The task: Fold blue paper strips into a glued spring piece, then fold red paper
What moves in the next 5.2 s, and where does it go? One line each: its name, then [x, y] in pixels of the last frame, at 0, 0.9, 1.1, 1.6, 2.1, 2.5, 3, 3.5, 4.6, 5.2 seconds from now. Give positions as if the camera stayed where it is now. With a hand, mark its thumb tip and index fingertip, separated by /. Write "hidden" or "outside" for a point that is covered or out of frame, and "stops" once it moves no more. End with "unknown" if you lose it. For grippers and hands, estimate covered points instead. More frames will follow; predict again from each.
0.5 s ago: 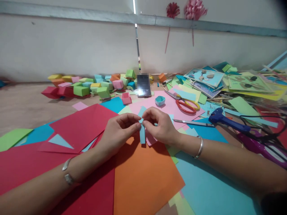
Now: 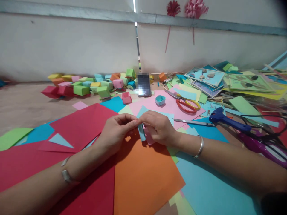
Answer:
light blue pleated paper strip: [142, 131] [139, 117] [140, 115] [138, 117] [140, 117] [141, 123] [142, 126] [143, 127] [141, 121] [143, 121]
left hand: [142, 120]/[137, 123] [144, 121]/[140, 121] [144, 121]/[140, 120] [143, 123]/[138, 124] [141, 123]/[141, 122] [144, 122]/[140, 121] [143, 122]/[141, 121] [147, 124]/[142, 122] [142, 120]/[137, 119] [143, 124]/[139, 121]
right hand: [145, 124]/[138, 129] [140, 119]/[144, 119] [142, 120]/[144, 116] [140, 123]/[141, 122] [141, 121]/[143, 122] [143, 122]/[142, 121] [148, 121]/[142, 124] [144, 122]/[145, 121] [142, 121]/[140, 122] [137, 122]/[146, 118]

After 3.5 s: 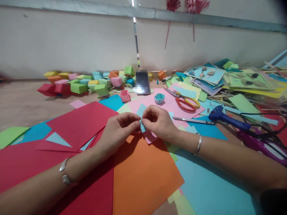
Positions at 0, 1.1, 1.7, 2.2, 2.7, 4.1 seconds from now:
light blue pleated paper strip: [142, 126] [140, 119] [142, 119] [139, 119] [139, 122] [140, 106]
left hand: [146, 123]/[141, 120] [141, 119]/[137, 117] [142, 122]/[138, 120] [143, 121]/[137, 119] [142, 123]/[138, 119] [129, 102]/[128, 111]
right hand: [143, 121]/[144, 120] [141, 119]/[139, 120] [136, 121]/[145, 116] [141, 121]/[141, 120] [144, 121]/[141, 122] [141, 105]/[146, 110]

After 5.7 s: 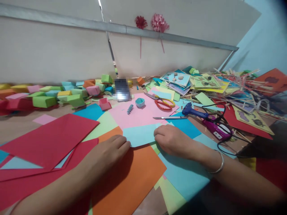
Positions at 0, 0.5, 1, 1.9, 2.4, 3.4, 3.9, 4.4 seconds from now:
left hand: [121, 151]/[123, 159] [129, 142]/[124, 154] [128, 143]/[123, 153] [128, 146]/[123, 156] [128, 147]/[123, 156] [128, 147]/[126, 156] [131, 150]/[138, 154] [130, 156]/[133, 165]
right hand: [159, 137]/[159, 144] [153, 137]/[158, 141] [153, 138]/[159, 140] [155, 140]/[160, 142] [154, 141]/[160, 142] [158, 140]/[159, 141] [155, 145]/[157, 149] [154, 151]/[154, 151]

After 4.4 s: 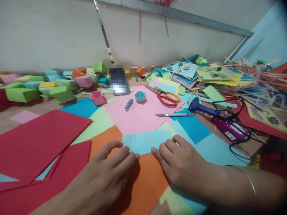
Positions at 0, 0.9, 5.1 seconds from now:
left hand: [129, 163]/[133, 173] [134, 163]/[138, 174] [127, 169]/[131, 170]
right hand: [159, 156]/[158, 155] [176, 155]/[175, 163] [177, 153]/[169, 146]

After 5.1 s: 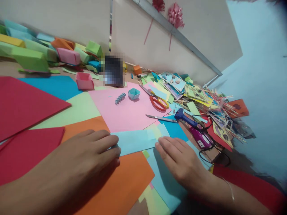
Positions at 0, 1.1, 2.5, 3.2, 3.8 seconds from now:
light blue rectangular paper sheet: [136, 141] [128, 139] [110, 115] [110, 114] [112, 118]
left hand: [107, 167]/[110, 169] [111, 138]/[107, 150] [97, 113]/[102, 115] [96, 111]/[97, 115] [98, 116]/[100, 119]
right hand: [164, 152]/[156, 146] [146, 135]/[146, 138] [119, 108]/[119, 113] [122, 106]/[117, 110] [124, 111]/[125, 116]

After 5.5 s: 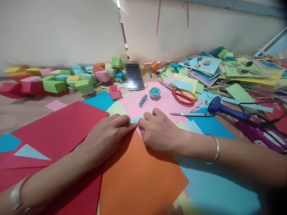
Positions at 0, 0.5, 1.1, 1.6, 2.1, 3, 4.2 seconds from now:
light blue rectangular paper sheet: [136, 121] [140, 120] [134, 123] [135, 121] [142, 118] [135, 126] [148, 133]
left hand: [130, 127]/[134, 131] [131, 126]/[131, 130] [118, 141]/[121, 150] [119, 141]/[122, 148] [128, 129]/[130, 123] [125, 135]/[128, 141] [134, 137]/[130, 148]
right hand: [144, 127]/[146, 135] [159, 127]/[160, 133] [148, 130]/[150, 137] [144, 132]/[146, 137] [170, 112]/[166, 119] [147, 121]/[150, 128] [163, 132]/[164, 134]

